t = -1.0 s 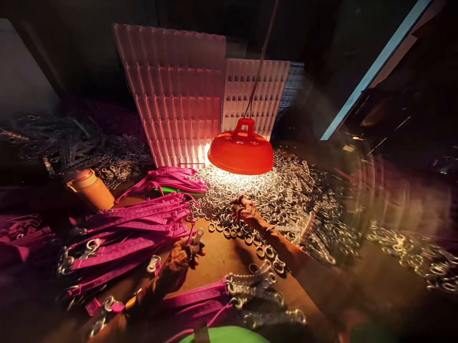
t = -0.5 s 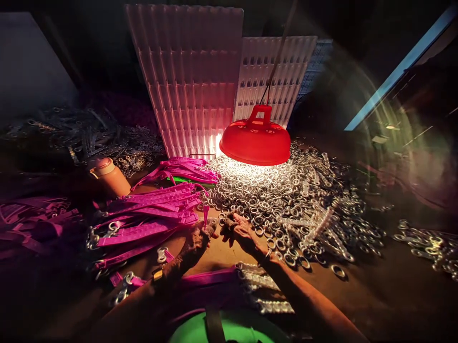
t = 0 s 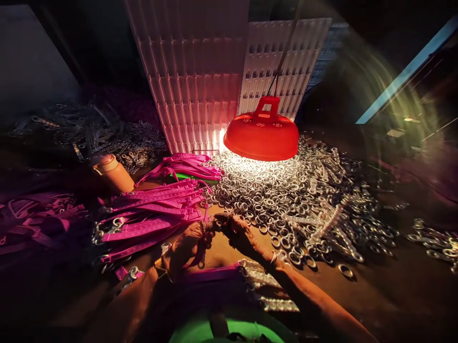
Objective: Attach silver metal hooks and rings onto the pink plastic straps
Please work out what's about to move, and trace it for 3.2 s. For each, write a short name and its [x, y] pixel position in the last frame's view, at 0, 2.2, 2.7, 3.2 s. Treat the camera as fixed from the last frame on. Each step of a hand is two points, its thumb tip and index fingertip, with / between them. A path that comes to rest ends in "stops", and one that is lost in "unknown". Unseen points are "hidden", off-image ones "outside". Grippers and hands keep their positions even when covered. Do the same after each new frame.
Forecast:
pink strap with metal hook: [205, 229] [208, 227] [207, 233] [204, 256]
right hand: [226, 227]/[217, 224] [227, 211]/[228, 213] [223, 216]/[225, 219] [220, 221]/[221, 225]

